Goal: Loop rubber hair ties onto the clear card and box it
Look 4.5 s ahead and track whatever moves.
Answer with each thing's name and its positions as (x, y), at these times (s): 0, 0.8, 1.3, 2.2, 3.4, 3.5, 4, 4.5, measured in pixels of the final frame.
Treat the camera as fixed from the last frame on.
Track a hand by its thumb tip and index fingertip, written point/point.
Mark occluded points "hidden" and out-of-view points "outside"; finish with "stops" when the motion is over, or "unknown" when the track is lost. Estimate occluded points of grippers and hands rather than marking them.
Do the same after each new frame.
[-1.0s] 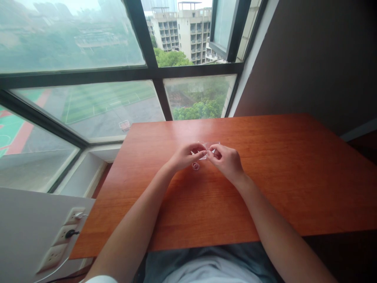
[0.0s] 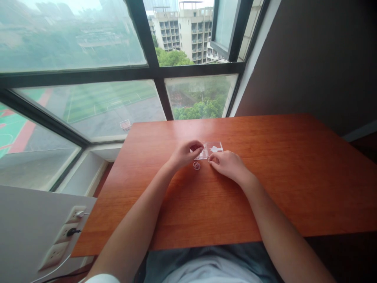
left hand: (203, 149)/(204, 150) (204, 148)/(204, 150) (209, 154)/(208, 156) (203, 149)/(203, 150) (210, 152)/(207, 153) (209, 152)/(207, 153) (200, 144)/(198, 145) (199, 144)/(199, 143)
right hand: (212, 161)/(211, 160) (211, 156)/(209, 156) (209, 156)/(208, 157) (213, 163)/(212, 165) (211, 153)/(209, 155) (211, 151)/(210, 153) (206, 156)/(208, 157) (204, 163)/(203, 165)

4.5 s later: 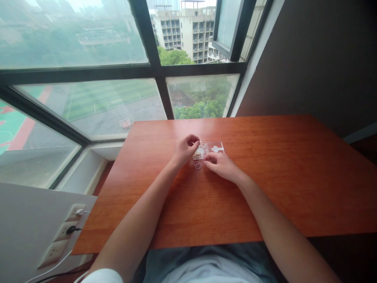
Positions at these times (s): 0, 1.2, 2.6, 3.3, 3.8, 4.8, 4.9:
left hand: (200, 143)/(200, 142) (204, 158)/(205, 157) (201, 146)/(200, 146) (194, 147)/(196, 143) stops
right hand: (205, 163)/(204, 165) (216, 154)/(214, 150) (215, 156)/(211, 153) (215, 157)/(213, 155) (208, 160)/(205, 159) (208, 166)/(206, 166) (208, 165)/(205, 166)

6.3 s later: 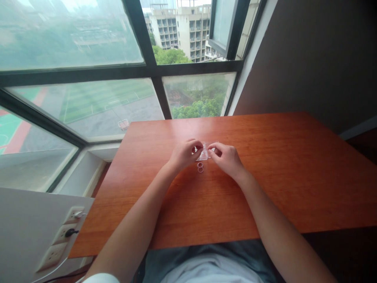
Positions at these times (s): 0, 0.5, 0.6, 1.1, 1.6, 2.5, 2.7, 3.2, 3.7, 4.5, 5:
pink rubber hair tie: (200, 170) (200, 169) (201, 170) (204, 157) (206, 153) hidden hidden hidden hidden hidden hidden
pink rubber hair tie: (200, 165) (200, 165) (200, 165) (200, 165) (200, 165) (200, 165) (200, 165) (202, 163) (202, 160) (207, 151) (206, 149)
right hand: (211, 152)/(208, 150) (206, 171)/(203, 172) (206, 171)/(204, 173) (208, 157)/(207, 156) (209, 155)/(208, 153) (209, 155)/(207, 154) (205, 161)/(203, 160) (205, 165)/(204, 165) (205, 163)/(204, 162) (210, 152)/(207, 150) (209, 152)/(207, 149)

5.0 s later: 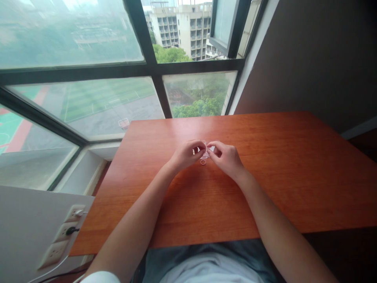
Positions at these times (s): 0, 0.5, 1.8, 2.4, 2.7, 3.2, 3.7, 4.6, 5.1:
left hand: (202, 152)/(206, 152) (200, 148)/(202, 148) (200, 149)/(204, 148) (202, 149)/(206, 149) (198, 144)/(200, 144) (199, 145)/(198, 142) (198, 162)/(195, 142) (201, 160)/(198, 143) (201, 160)/(198, 144)
right hand: (210, 151)/(208, 148) (206, 170)/(205, 171) (208, 158)/(207, 159) (212, 150)/(212, 150) (213, 148)/(213, 149) (219, 147)/(218, 146) (221, 151)/(219, 142) (205, 158)/(200, 151) (209, 156)/(202, 152)

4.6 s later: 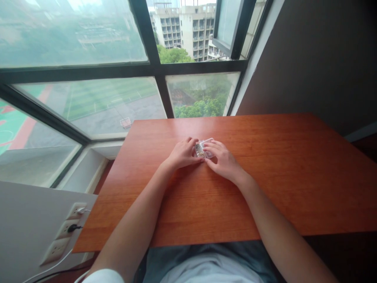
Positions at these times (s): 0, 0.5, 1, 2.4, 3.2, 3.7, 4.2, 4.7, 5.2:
left hand: (203, 160)/(200, 143) (203, 160)/(200, 144) (204, 160)/(202, 145) (205, 165)/(206, 142) (203, 165)/(206, 146) (204, 166)/(205, 147) (205, 164)/(205, 147) (209, 161)/(205, 145) (207, 153)/(204, 141)
right hand: (207, 159)/(202, 151) (211, 157)/(204, 152) (210, 158)/(202, 153) (211, 163)/(206, 149) (213, 163)/(206, 150) (212, 164)/(206, 148) (212, 164)/(206, 149) (212, 159)/(209, 144) (206, 157)/(213, 147)

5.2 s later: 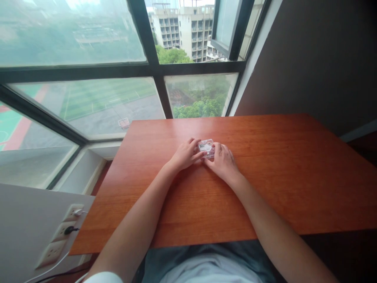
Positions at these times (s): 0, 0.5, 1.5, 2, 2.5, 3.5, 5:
clear plastic hinged box: (207, 149) (233, 135) (241, 137) stops
left hand: (206, 153)/(203, 141) (204, 153)/(202, 144) (208, 157)/(209, 151) (207, 159)/(207, 158) stops
right hand: (205, 157)/(211, 147) (229, 143)/(236, 139) (213, 149)/(211, 150) (206, 156)/(207, 161) stops

